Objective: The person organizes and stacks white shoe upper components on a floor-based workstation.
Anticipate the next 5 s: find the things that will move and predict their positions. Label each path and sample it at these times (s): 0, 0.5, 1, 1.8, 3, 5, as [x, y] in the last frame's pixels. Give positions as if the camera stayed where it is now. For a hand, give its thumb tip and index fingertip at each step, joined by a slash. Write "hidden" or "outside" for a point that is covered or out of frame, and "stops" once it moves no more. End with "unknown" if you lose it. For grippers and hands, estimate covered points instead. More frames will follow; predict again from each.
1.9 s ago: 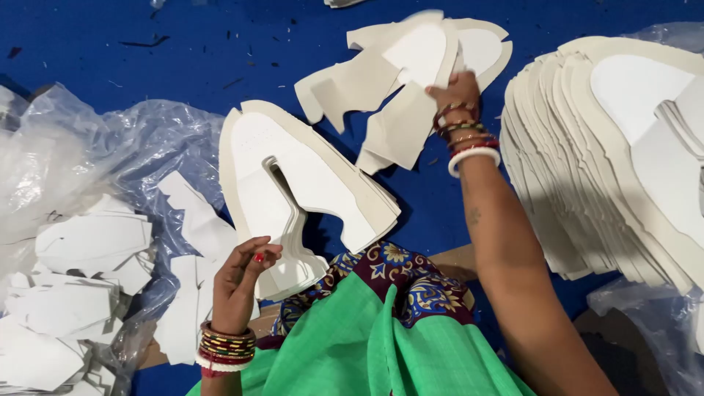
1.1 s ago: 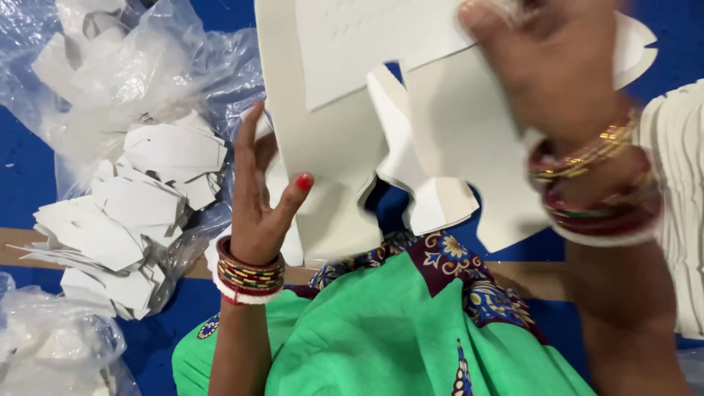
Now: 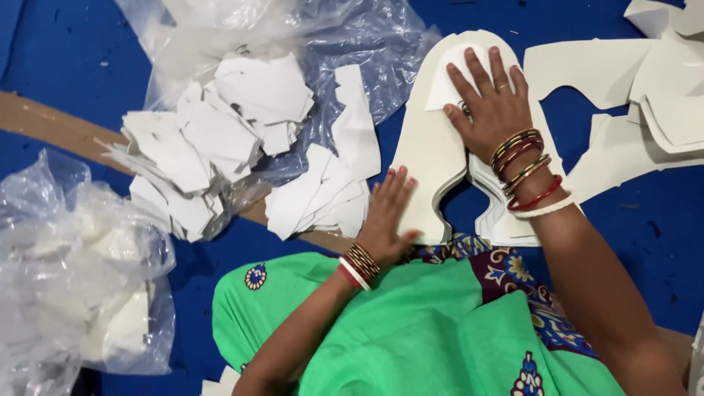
white curved side reinforcement piece: [303, 192] [327, 179] [407, 153] [530, 174] [500, 168] [502, 167]
left hand: [422, 230]/[413, 179] [377, 156]/[342, 132] [402, 182]/[414, 181] [455, 136]/[473, 126] [482, 189]/[473, 102] unknown
right hand: [448, 107]/[451, 65] [472, 115]/[475, 86] [538, 136]/[466, 158] [540, 173]/[548, 163] [519, 151]/[531, 140] [528, 224]/[547, 196]

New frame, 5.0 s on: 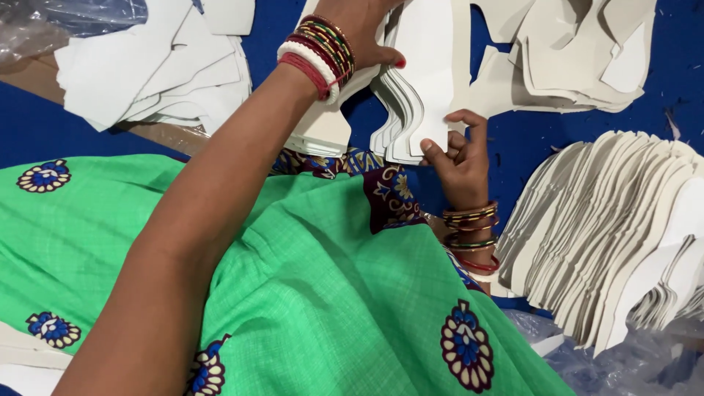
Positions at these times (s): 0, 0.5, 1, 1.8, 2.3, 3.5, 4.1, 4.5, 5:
white curved side reinforcement piece: [427, 66] [432, 65] [429, 58] [426, 83] stops
right hand: [425, 142]/[449, 116] [415, 131]/[425, 129] [385, 118]/[440, 71] [381, 53]/outside [378, 53]/outside [383, 48]/outside [390, 53]/outside [393, 61]/[441, 1] [395, 62]/[442, 3]

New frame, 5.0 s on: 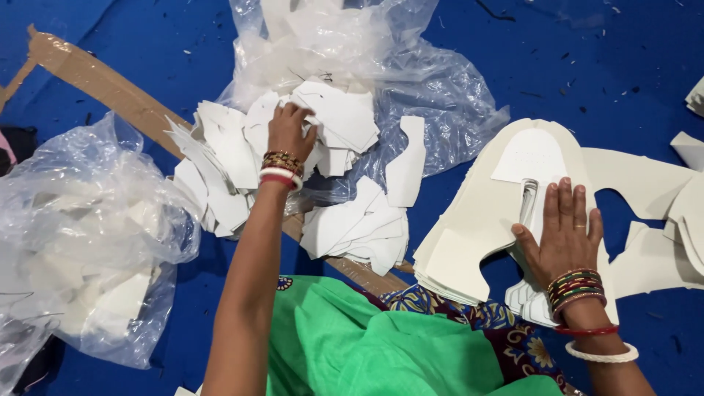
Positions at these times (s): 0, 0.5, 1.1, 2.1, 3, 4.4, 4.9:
white curved side reinforcement piece: hidden hidden [347, 121] [333, 125] [388, 207] [467, 240] [478, 243]
left hand: [310, 127]/[310, 116] [320, 109]/[334, 89] [353, 202]/[353, 202] [316, 103]/[298, 88] [346, 183]/[352, 171] [463, 228]/[470, 197] [475, 232]/[484, 200]
right hand: [517, 227]/[556, 185] [519, 230]/[555, 187] [523, 231]/[560, 190] [517, 234]/[555, 194] [528, 242]/[565, 204] [532, 218]/[550, 184] [526, 214]/[545, 181]

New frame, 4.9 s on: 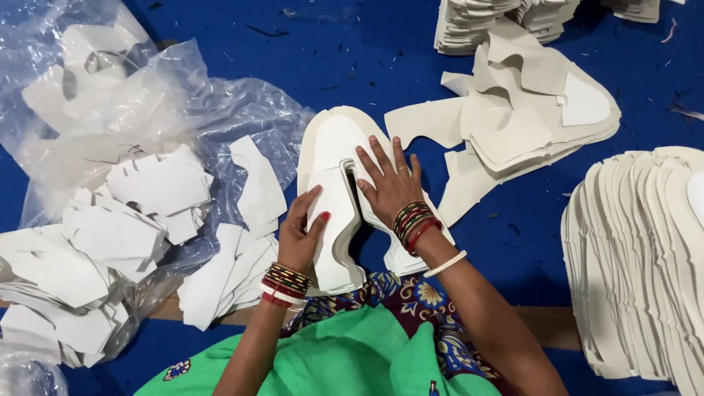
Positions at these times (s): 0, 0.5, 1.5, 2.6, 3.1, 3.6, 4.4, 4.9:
white curved side reinforcement piece: [333, 225] [332, 226] [330, 224] [331, 222] [329, 220] [327, 214] stops
left hand: [328, 217]/[321, 188] [330, 215]/[319, 185] [327, 213]/[318, 184] [329, 211]/[319, 181] [330, 275]/[323, 249] [322, 263]/[319, 255] [327, 269]/[323, 264] [330, 269]/[324, 266]
right hand: [360, 180]/[359, 147] [358, 181]/[357, 149] [356, 181]/[355, 149] [340, 205]/[332, 171] [346, 207]/[329, 168] stops

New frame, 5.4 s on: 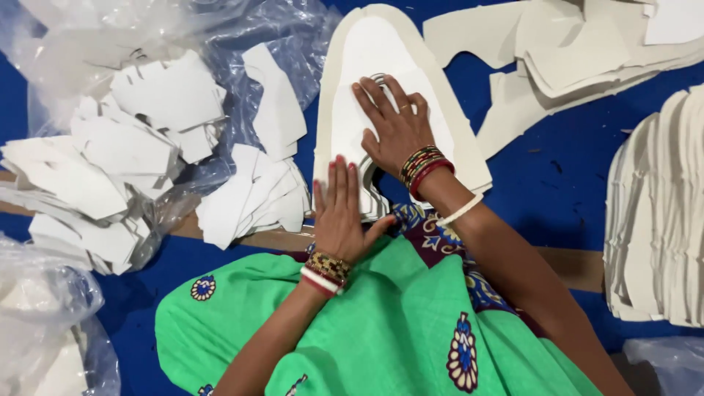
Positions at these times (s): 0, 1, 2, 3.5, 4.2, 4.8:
cream U-shaped shoe upper with white toe patch: [588, 46] [638, 31] [668, 1] [400, 98] [407, 100] [408, 90]
left hand: [395, 216]/[350, 161] [406, 136]/[391, 87] [409, 132]/[391, 87] [374, 106]/[363, 78] [385, 106]/[411, 54] [436, 108]/[411, 49]
right hand: [371, 131]/[360, 83] [664, 45]/[694, 62] outside [458, 125]/[444, 86] [428, 138]/[422, 97] [428, 139]/[438, 103]

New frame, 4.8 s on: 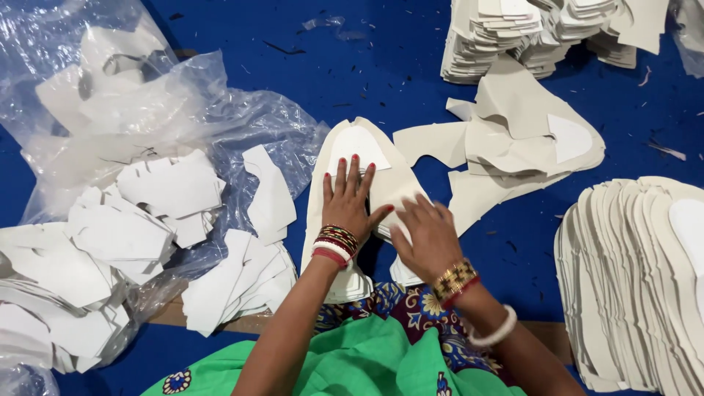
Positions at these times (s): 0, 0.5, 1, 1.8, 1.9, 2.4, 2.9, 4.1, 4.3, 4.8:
white curved side reinforcement piece: [218, 283] [218, 283] [218, 283] [218, 283] [218, 283] [218, 283] [218, 283] [211, 288] [209, 282] [139, 296]
left hand: [391, 207]/[370, 163] [387, 211]/[363, 174] [385, 210]/[367, 168] [369, 301]/[332, 258] [371, 308]/[333, 263] [329, 308]/[317, 272] [226, 290]/[173, 281] [188, 297]/[181, 292] [191, 302]/[185, 303] [130, 308]/[118, 290]
right hand: [386, 231]/[393, 203] [330, 145]/[337, 122] [372, 128]/[363, 108] [320, 170]/[318, 139] [320, 169]/[317, 138] [318, 170]/[325, 135] [321, 169]/[326, 138] [324, 170]/[327, 140] [326, 170]/[328, 140] [337, 165]/[336, 141]

